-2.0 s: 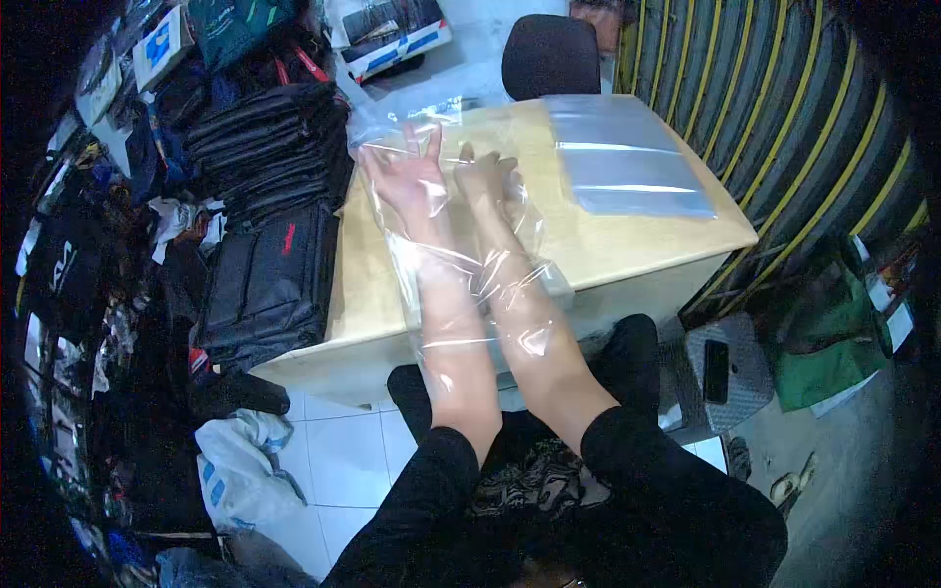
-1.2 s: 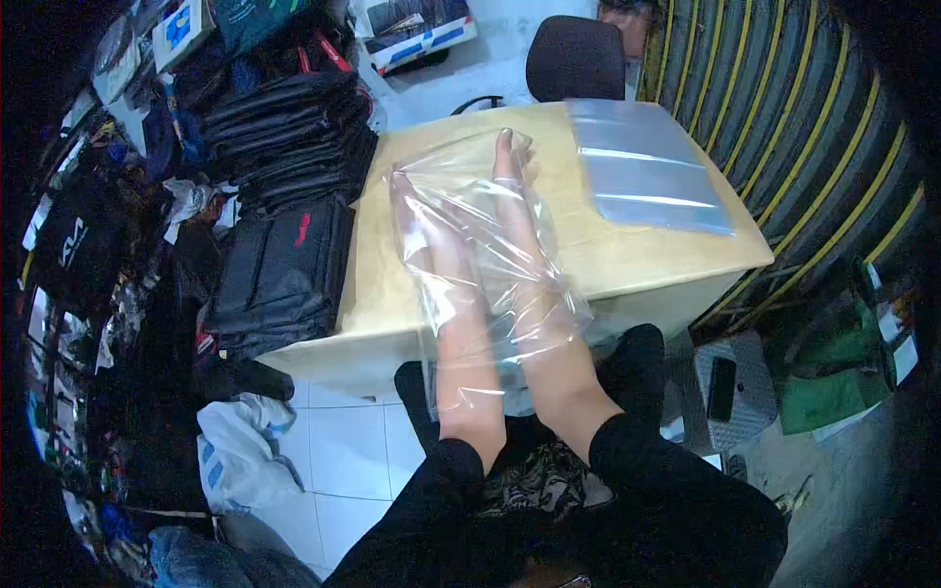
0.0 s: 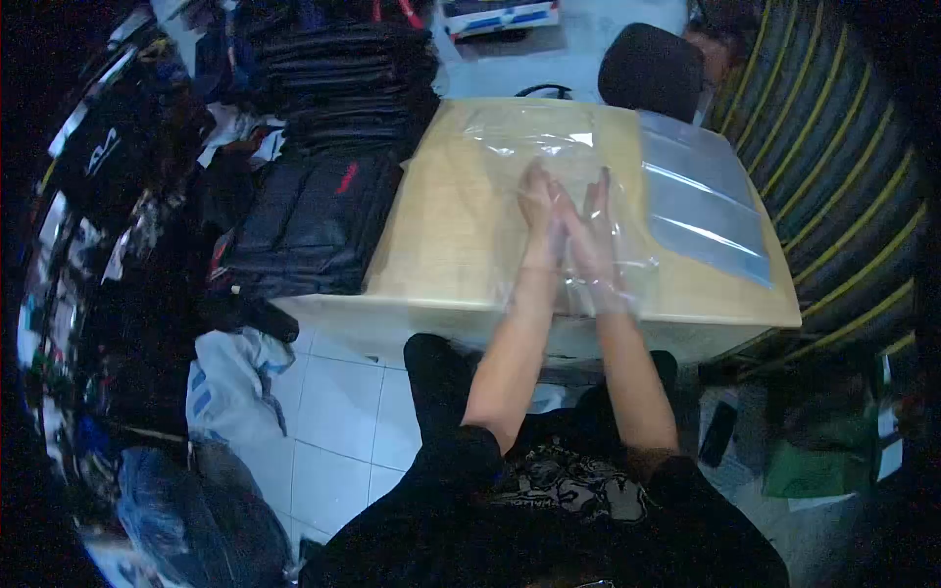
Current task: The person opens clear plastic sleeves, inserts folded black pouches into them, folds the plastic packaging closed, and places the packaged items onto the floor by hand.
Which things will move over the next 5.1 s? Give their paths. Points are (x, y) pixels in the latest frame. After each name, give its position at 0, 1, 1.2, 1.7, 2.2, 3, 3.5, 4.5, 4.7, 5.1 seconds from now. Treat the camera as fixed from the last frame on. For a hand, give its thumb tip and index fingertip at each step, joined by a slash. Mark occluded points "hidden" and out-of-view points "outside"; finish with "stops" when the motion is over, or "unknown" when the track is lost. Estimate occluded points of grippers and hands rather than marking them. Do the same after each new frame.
clear plastic sleeve: (566, 213) (535, 189) (535, 189) (535, 189) (535, 189) (535, 189) (535, 189) (538, 184) (539, 184) (522, 188)
black pouch with red logo: (309, 210) (287, 223) (285, 225) (300, 265) (297, 346) (325, 330) (399, 283) (598, 364) (606, 355) (623, 329)
left hand: (537, 169)/(539, 157) (303, 327)/(306, 314) (283, 310)/(285, 297) (277, 291)/(258, 286) (282, 417)/(257, 387) (341, 390)/(299, 381) (448, 429)/(404, 369) (502, 232)/(502, 219) (506, 238)/(501, 221) (530, 257)/(531, 240)
right hand: (555, 194)/(606, 175) (331, 271)/(309, 223) (329, 257)/(306, 229) (342, 340)/(323, 296) (346, 314)/(350, 256) (377, 346)/(412, 304) (418, 386)/(437, 284) (627, 398)/(609, 311) (624, 352)/(591, 300) (607, 301)/(634, 221)

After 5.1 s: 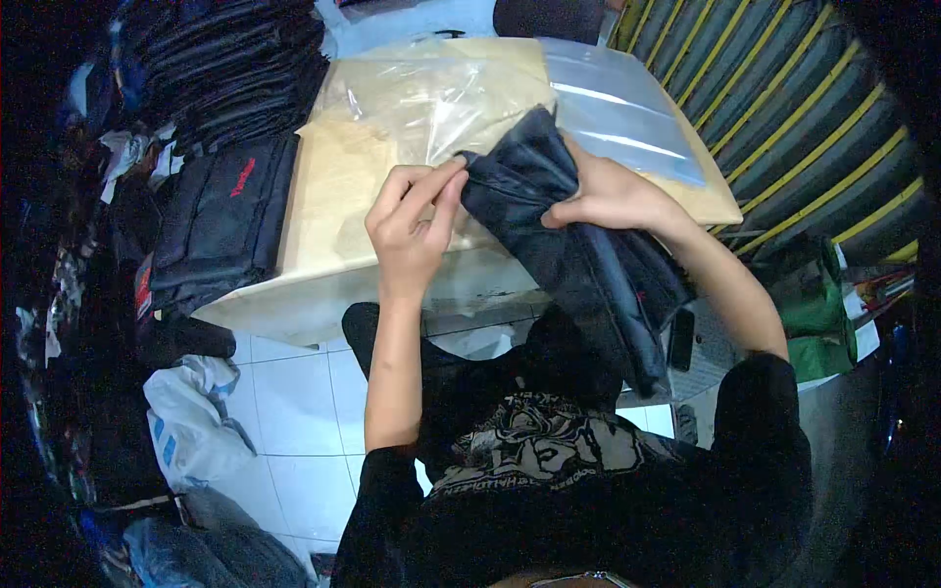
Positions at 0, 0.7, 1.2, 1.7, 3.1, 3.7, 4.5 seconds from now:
clear plastic sleeve: (434, 121) (406, 124) (421, 139) (442, 128) (447, 133) (435, 147) (449, 163)
black pouch with red logo: (573, 243) (509, 234) (513, 227) (511, 185) (505, 162) (460, 135) (468, 122)
left hand: (461, 180)/(458, 161) (417, 222)/(413, 209) (417, 268)/(418, 246) (520, 169)/(507, 130) (559, 114)/(562, 103) (559, 121)/(559, 109) (580, 167)/(591, 145)
right hand: (551, 216)/(562, 132) (499, 137)/(502, 129) (561, 155)/(546, 164) (602, 136)/(567, 139) (573, 191)/(587, 168) (531, 184)/(543, 198) (518, 150)/(499, 145)

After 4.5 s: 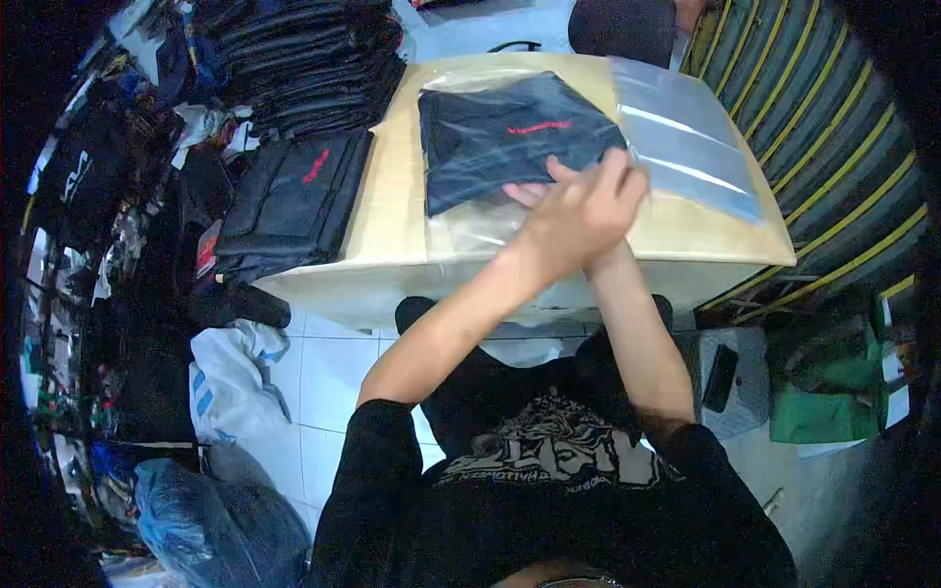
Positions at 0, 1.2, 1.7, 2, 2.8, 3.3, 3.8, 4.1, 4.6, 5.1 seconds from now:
clear plastic sleeve: (507, 176) (534, 181) (534, 182) (540, 179) (545, 200) (541, 217) (534, 204) (540, 214) (538, 236) (536, 242)
black pouch with red logo: (512, 143) (533, 136) (533, 136) (533, 136) (538, 150) (537, 167) (526, 151) (532, 163) (533, 189) (531, 196)
left hand: (617, 193)/(628, 173) (588, 236)/(604, 221) (580, 278)/(599, 265) (604, 262)/(623, 248) (522, 134)/(507, 103) (493, 108)/(475, 92) (457, 144)/(438, 136) (457, 259)/(433, 247) (484, 295)/(482, 299) (473, 291)/(475, 295)
right hand: (566, 171)/(549, 165) (593, 187)/(606, 179) (663, 303)/(660, 287) (657, 290)/(668, 280) (600, 152)/(600, 121) (531, 102)/(541, 83) (604, 134)/(616, 134) (634, 235)/(639, 236) (633, 269)/(627, 277) (630, 275)/(626, 277)

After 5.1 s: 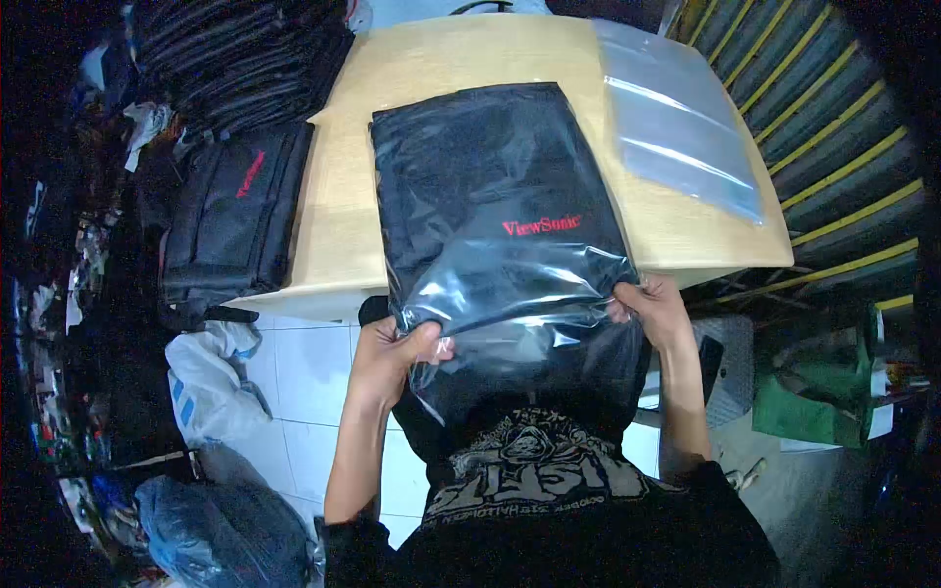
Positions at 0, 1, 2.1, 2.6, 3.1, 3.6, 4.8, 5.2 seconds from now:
clear plastic sleeve: (507, 257) (349, 503) hidden hidden hidden hidden hidden hidden
black pouch with red logo: (500, 209) (301, 512) hidden hidden hidden hidden hidden hidden
left hand: (434, 327)/(438, 326) (355, 550)/(357, 542) outside (393, 526)/(394, 528) (482, 360)/(491, 348) (634, 200)/(645, 188) (648, 124)/(656, 113) (630, 128)/(655, 89)
right hand: (617, 289)/(612, 291) (335, 425)/(343, 432) (367, 398)/(367, 404) (411, 371)/(407, 373) (593, 253)/(581, 239) (678, 159)/(679, 151) (685, 147)/(689, 137) (719, 124)/(718, 128)

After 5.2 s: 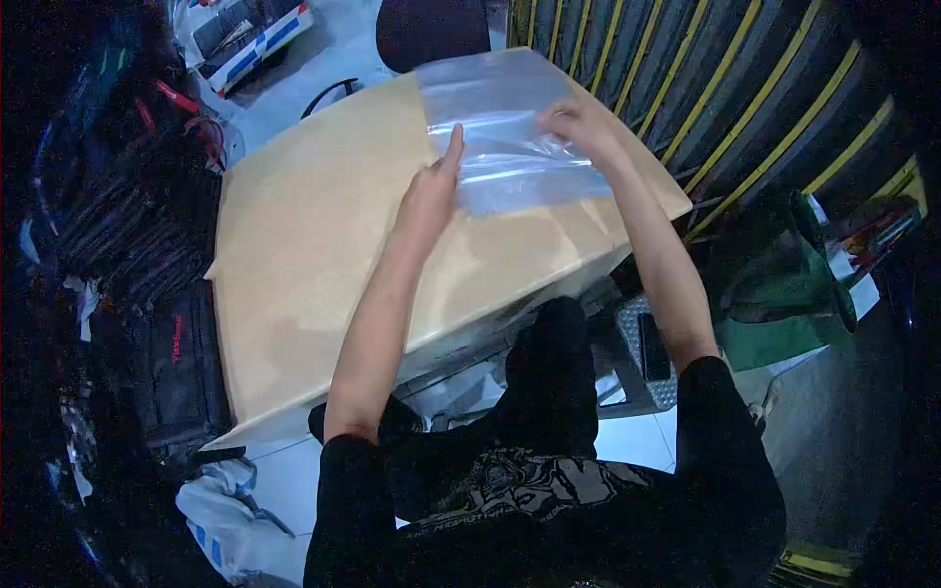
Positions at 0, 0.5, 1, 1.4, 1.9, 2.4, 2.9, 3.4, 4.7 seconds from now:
clear plastic sleeve: (515, 129) (516, 121) (646, 144) (480, 147) (334, 254) (287, 243) (301, 268) (302, 278) (329, 305)
left hand: (452, 176)/(456, 127) (504, 90)/(499, 82) (491, 56)/(484, 57) (257, 219)/(259, 212) (285, 391)/(291, 391) (255, 319)/(264, 330) (261, 313)/(259, 328) (333, 284)/(326, 287) (158, 244)/(194, 211)
right hand: (540, 121)/(544, 125) (578, 155)/(569, 143) (821, 104)/(808, 88) outside (296, 128)/(285, 115) (353, 336)/(336, 312) (326, 289)/(336, 288) (292, 289)/(287, 278) (453, 485)/(435, 492)

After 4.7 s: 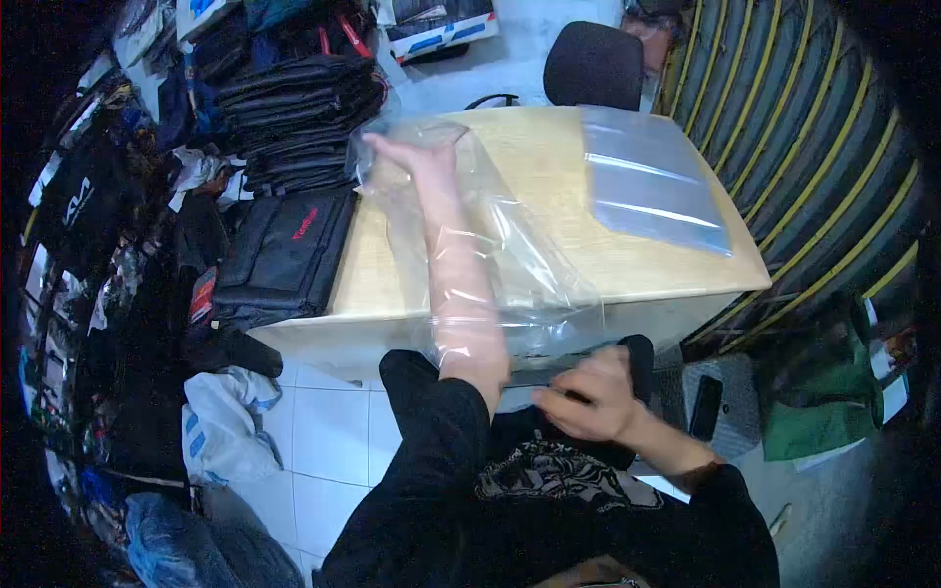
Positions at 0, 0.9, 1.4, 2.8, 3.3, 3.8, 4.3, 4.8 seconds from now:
clear plastic sleeve: (473, 250) (483, 226) (496, 251) (519, 214) (496, 177) stops
black pouch with red logo: (282, 254) (282, 254) (282, 254) (282, 254) (282, 254) (277, 255) (275, 258) (300, 306)
left hand: (378, 122)/(392, 126) (417, 112)/(399, 100) (452, 150)/(406, 140) (508, 194)/(503, 182) (402, 296)/(411, 280) (259, 330)/(261, 325) (241, 312)/(244, 311) (251, 337)/(236, 334)
right hand: (549, 402)/(539, 394) (509, 121)/(541, 118) (562, 143)/(564, 135) (473, 161)/(526, 134) (487, 284)/(483, 263) (289, 317)/(273, 278) (284, 286)/(283, 274) (318, 367)/(306, 344)

